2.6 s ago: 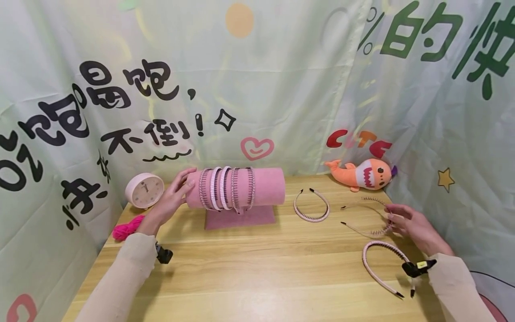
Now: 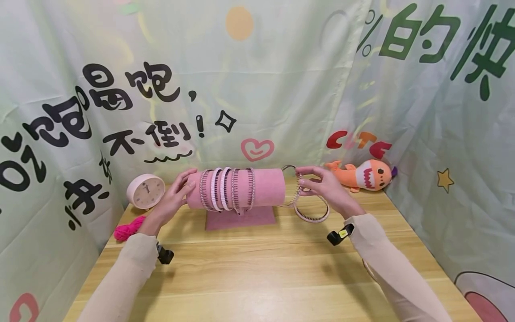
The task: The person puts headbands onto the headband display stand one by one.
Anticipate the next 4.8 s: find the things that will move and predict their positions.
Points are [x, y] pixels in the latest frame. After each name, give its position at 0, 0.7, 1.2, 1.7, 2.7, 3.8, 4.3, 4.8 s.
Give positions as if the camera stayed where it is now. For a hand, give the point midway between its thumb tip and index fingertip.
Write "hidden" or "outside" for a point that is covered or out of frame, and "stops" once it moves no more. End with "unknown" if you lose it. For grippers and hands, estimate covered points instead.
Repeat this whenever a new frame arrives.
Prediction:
thin wavy toothed headband: [293, 185] [283, 186] [282, 186] [274, 187] [261, 187] stops
right hand: [302, 176] [286, 175] [288, 175] [280, 175] [266, 176] [309, 178] [337, 193] [333, 209]

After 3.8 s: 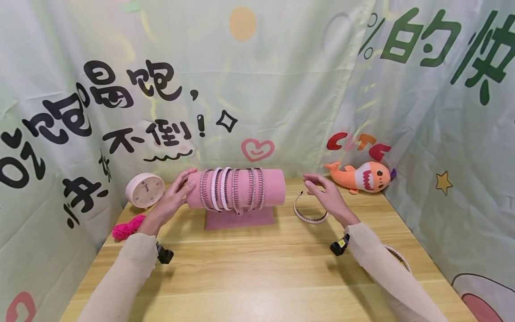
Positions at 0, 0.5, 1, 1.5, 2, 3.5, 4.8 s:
right hand: [309, 179] [337, 194] [332, 210] [323, 217] [325, 219] [326, 214] [330, 194]

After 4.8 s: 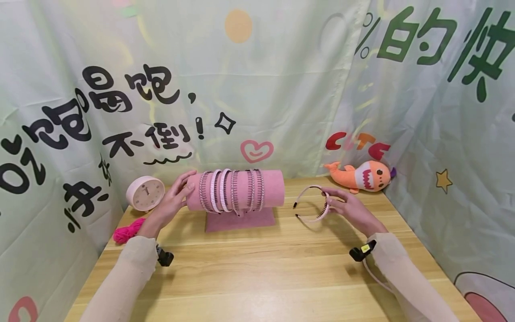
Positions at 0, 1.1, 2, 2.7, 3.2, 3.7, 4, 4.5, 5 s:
pale pink toothed headband: [312, 204] [295, 189] [282, 188] [275, 188] [269, 189] stops
right hand: [330, 194] [302, 178] [285, 176] [278, 176] [271, 175] [275, 173] [292, 173] [329, 184] [362, 199]

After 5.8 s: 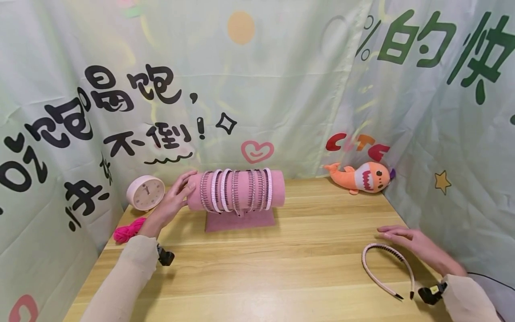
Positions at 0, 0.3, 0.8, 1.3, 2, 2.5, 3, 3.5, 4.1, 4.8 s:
pale pink headband with black tips: [388, 269] [388, 268] [377, 260] [366, 252] [359, 244] [353, 234] [346, 226] [336, 213] [318, 199] [298, 192]
right hand: [388, 235] [385, 246] [380, 242] [379, 240] [374, 233] [372, 227] [366, 219] [350, 202] [331, 186] [307, 178]

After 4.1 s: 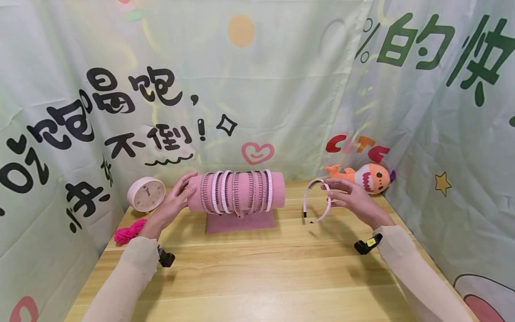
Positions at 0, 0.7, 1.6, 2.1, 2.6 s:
pale pink headband with black tips: [318, 200] [298, 193] [284, 190] stops
right hand: [331, 188] [307, 180] [287, 178] stops

